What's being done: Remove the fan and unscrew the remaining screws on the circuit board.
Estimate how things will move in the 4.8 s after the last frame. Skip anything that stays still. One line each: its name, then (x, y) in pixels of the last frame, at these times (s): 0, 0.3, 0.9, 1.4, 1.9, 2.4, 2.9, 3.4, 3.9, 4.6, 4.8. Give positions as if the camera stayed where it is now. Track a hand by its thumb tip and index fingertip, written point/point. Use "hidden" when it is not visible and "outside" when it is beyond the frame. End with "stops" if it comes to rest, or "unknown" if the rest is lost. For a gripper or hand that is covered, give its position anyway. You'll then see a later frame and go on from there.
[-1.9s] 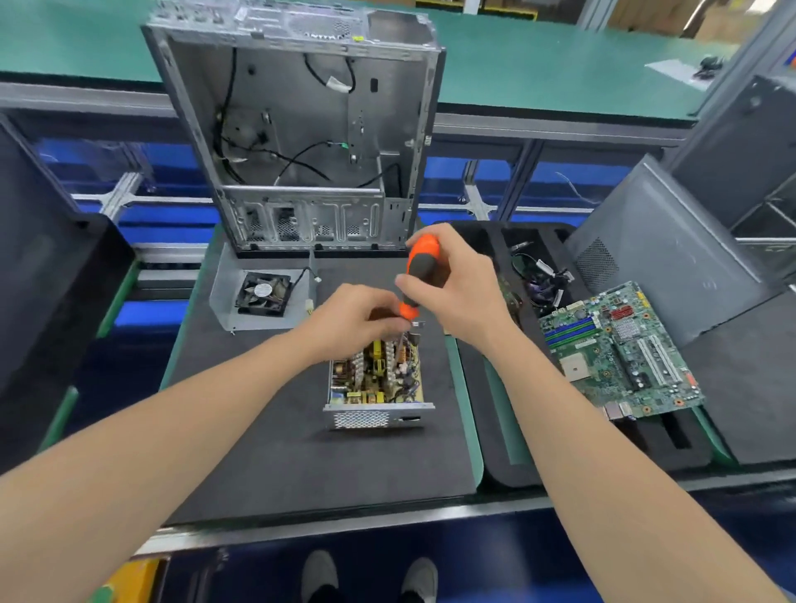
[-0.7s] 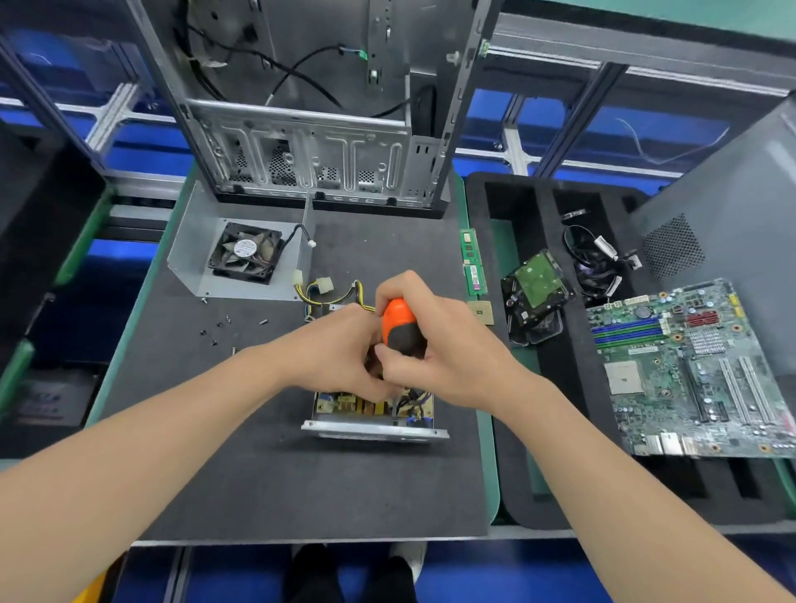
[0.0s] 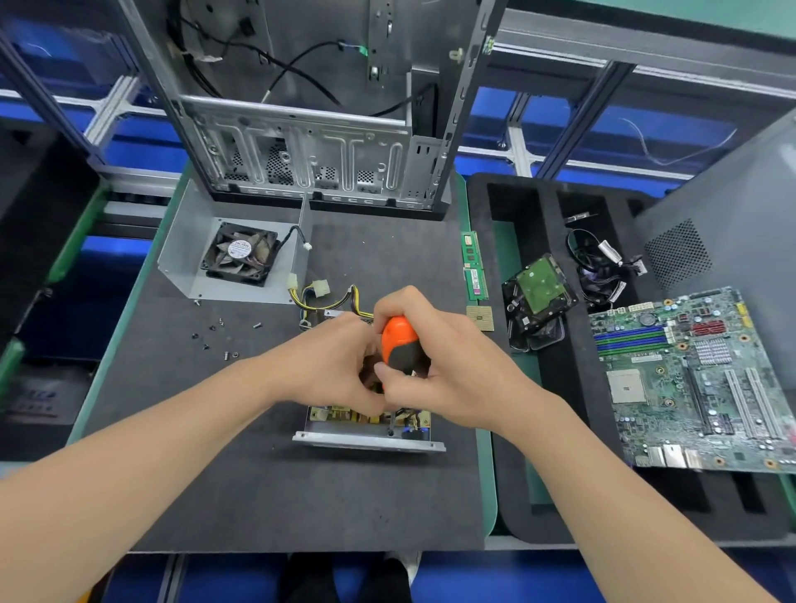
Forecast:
orange and black screwdriver: (400, 348) (399, 354) (405, 379) (394, 374) (397, 383) (400, 392) (399, 379) (397, 366) (410, 405) stops
left hand: (383, 398)/(369, 375) (380, 399)/(368, 376) (398, 415)/(368, 408) (416, 425)/(404, 425) (386, 419)/(376, 442) (408, 418)/(396, 418) (393, 415)/(367, 437) (407, 418)/(382, 439) (419, 430)/(406, 428) (410, 425)/(401, 434) (406, 419)/(383, 431)
right hand: (382, 373)/(378, 326) (383, 380)/(379, 335) (388, 406)/(391, 383) (400, 396)/(404, 377) (343, 386)/(388, 395) (396, 420)/(381, 413) (391, 380)/(388, 374) (349, 369)/(413, 362) (428, 424)/(417, 432) (426, 426)/(411, 441) (386, 426)/(378, 400)

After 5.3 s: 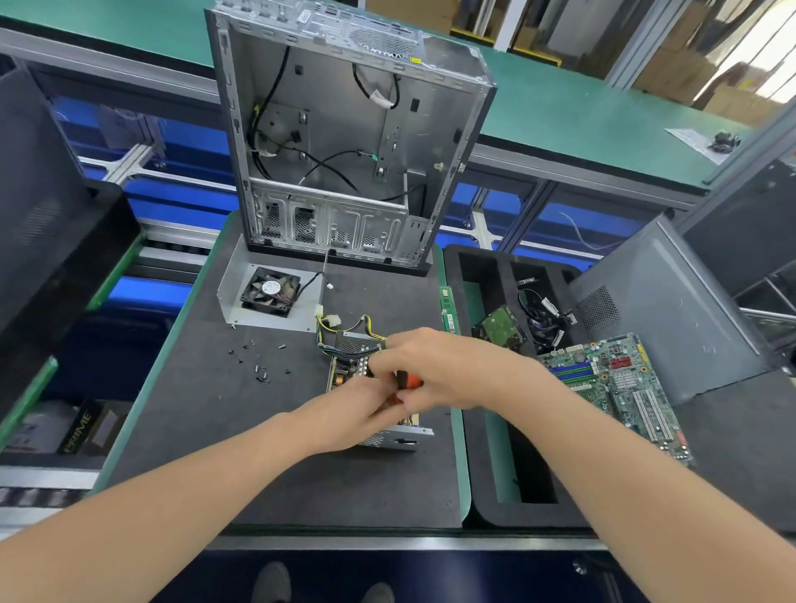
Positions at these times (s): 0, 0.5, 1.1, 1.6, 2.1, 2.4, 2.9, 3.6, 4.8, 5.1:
orange and black screwdriver: (409, 380) (408, 379) (406, 376) (402, 397) (396, 376) (407, 387) (397, 377) (400, 358) (397, 341) (399, 342)
left hand: (411, 405)/(390, 415) (400, 409)/(381, 422) (405, 402)/(393, 410) (413, 405)/(397, 414) (411, 406)/(394, 418) (406, 404)/(385, 417) (411, 403)/(389, 419) (407, 398)/(408, 385) (403, 382)/(395, 377) (404, 383)/(400, 378)
right hand: (403, 397)/(400, 389) (395, 358)/(405, 363) (379, 379)/(412, 358) (435, 386)/(424, 403) (388, 378)/(398, 370) (413, 399)/(400, 402) (397, 388)/(393, 381) (399, 378)/(385, 349) (383, 352)/(390, 344) (383, 351)/(392, 344)

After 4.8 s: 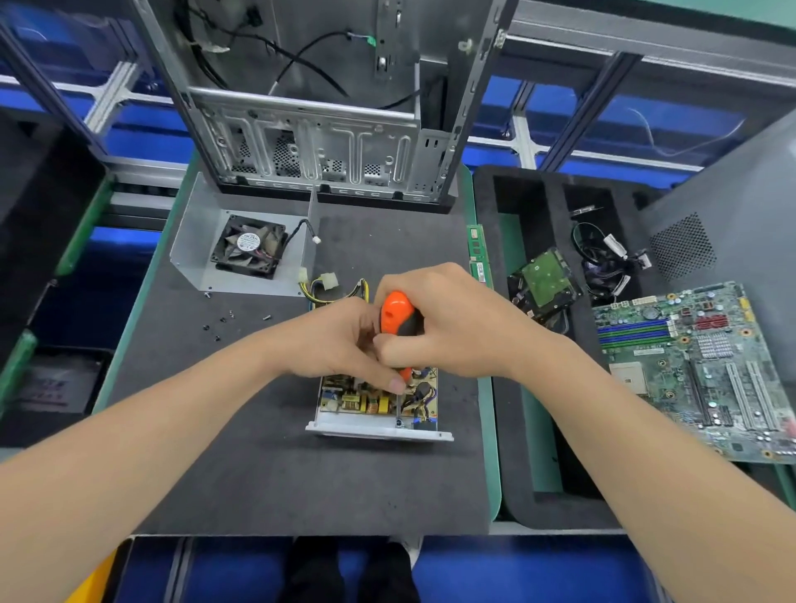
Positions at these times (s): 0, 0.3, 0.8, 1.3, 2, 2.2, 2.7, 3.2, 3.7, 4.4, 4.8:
orange and black screwdriver: (400, 324) (404, 325) (406, 324) (409, 323) (416, 351) (407, 371) (413, 386) (423, 414) (411, 379) (404, 380) (410, 399)
left hand: (410, 383)/(401, 368) (411, 382)/(407, 370) (407, 379)/(406, 367) (408, 379)/(406, 368) (421, 408)/(403, 392) (420, 421)/(392, 419) (408, 414)/(395, 425) (416, 419)/(418, 419) (414, 415)/(406, 430) (414, 410)/(400, 423) (413, 410)/(403, 416)
right hand: (380, 343)/(391, 331) (381, 342)/(394, 329) (383, 342)/(395, 328) (386, 342)/(395, 331) (372, 344)/(430, 333) (403, 372)/(419, 359) (376, 392)/(424, 367) (450, 417)/(435, 440) (410, 394)/(412, 379) (402, 387)/(407, 377) (394, 417)/(394, 389)

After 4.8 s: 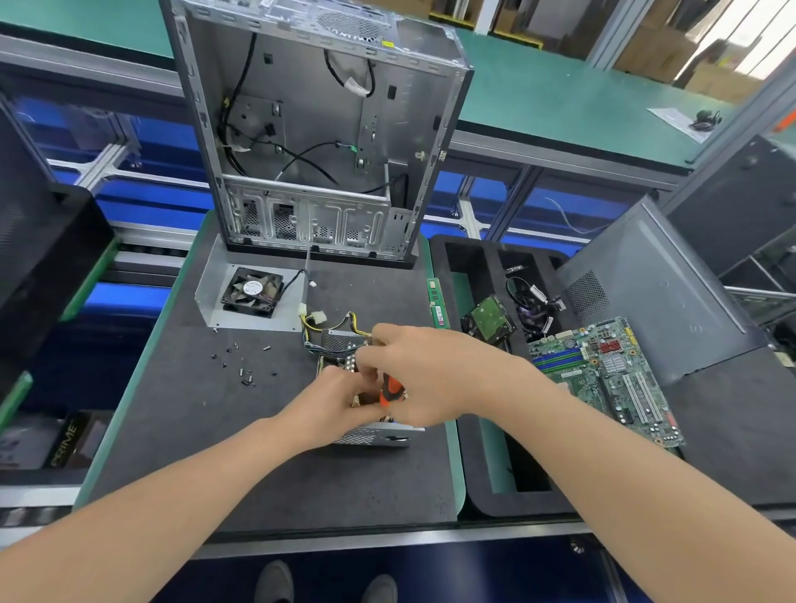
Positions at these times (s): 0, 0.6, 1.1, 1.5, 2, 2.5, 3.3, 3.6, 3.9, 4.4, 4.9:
orange and black screwdriver: (392, 389) (374, 351) (373, 343) (376, 342) (381, 340) (378, 341) (382, 333) (391, 327) (395, 301) (359, 277) (316, 276)
left hand: (394, 402)/(385, 410) (380, 395)/(368, 388) (376, 382)/(365, 380) (374, 386)/(369, 377) (330, 371)/(366, 401) (307, 398)/(374, 410) (311, 398)/(370, 414) (312, 396)/(368, 420) (353, 394)/(358, 374) (341, 385)/(338, 384) (268, 393)/(258, 385)
right hand: (382, 396)/(381, 377) (385, 372)/(361, 339) (359, 347)/(361, 333) (363, 347)/(367, 331) (366, 348)/(373, 334) (362, 351)/(367, 336) (364, 340)/(370, 327) (372, 334)/(379, 321) (373, 309)/(380, 297) (334, 282)/(343, 270) (294, 281)/(303, 268)

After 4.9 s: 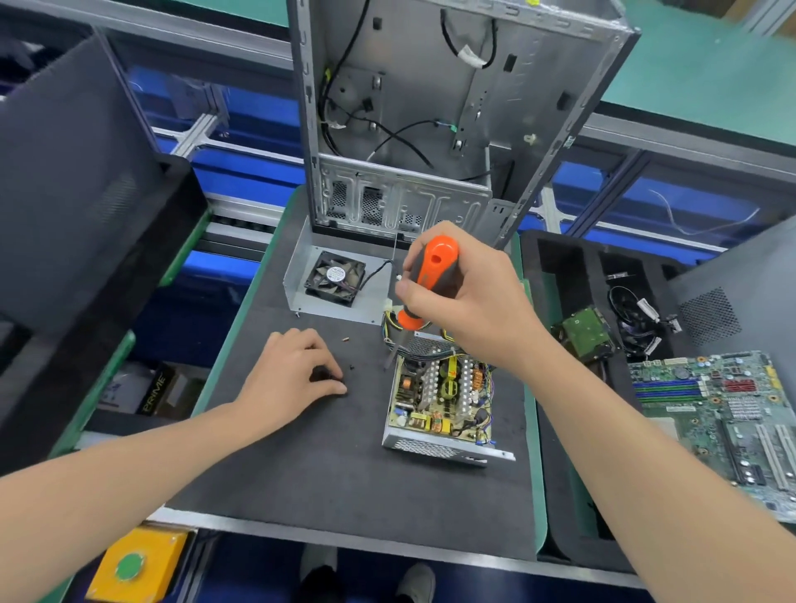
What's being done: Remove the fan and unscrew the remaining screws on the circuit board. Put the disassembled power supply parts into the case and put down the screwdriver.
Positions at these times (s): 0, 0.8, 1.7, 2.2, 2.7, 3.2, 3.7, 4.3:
orange and black screwdriver: (427, 283) (394, 338) (315, 451) (327, 430) stops
power supply circuit board with wires: (442, 394) (442, 394) (442, 394) (442, 394) (441, 397) (443, 400) (442, 398) (459, 404)
left hand: (346, 389)/(337, 379) (336, 338)/(350, 337) (283, 424)/(287, 422) (367, 385)/(407, 316) (380, 365)/(407, 319) (420, 374)/(448, 369) (401, 450)/(430, 353) (400, 452)/(448, 339)
right hand: (400, 285)/(412, 272) (389, 359)/(396, 338) (291, 436)/(312, 406) (462, 381)/(500, 397) (461, 390)/(464, 348) (412, 386)/(468, 354) (422, 375)/(473, 351) (452, 387)/(509, 361)

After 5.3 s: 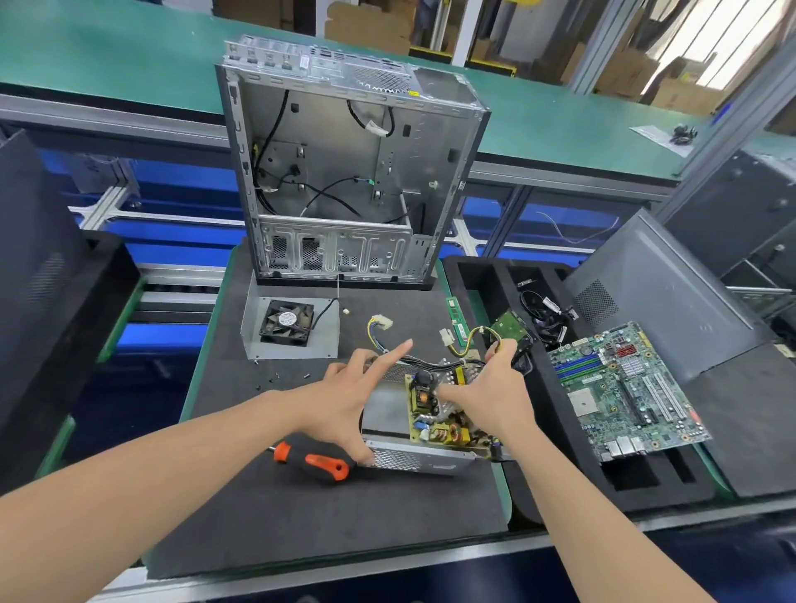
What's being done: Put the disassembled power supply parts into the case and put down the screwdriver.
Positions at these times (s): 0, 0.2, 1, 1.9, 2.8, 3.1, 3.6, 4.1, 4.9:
orange and black screwdriver: (303, 459) (303, 459) (303, 459) (303, 459) (303, 459) (295, 447) (288, 456) outside outside
power supply circuit board with wires: (450, 408) (475, 409) (484, 377) (403, 324) (404, 317) (404, 317) (404, 317) (404, 317) hidden
left hand: (377, 464)/(406, 343) (378, 464)/(406, 345) (459, 405)/(448, 310) (343, 305)/(371, 273) (344, 366)/(346, 371) (282, 459)/(279, 451) (274, 465)/(277, 454) outside outside
right hand: (441, 390)/(489, 360) (463, 390)/(509, 358) (467, 347)/(520, 312) (392, 304)/(428, 269) (368, 335)/(372, 326) (307, 451)/(308, 426) (305, 469)/(304, 448) outside outside

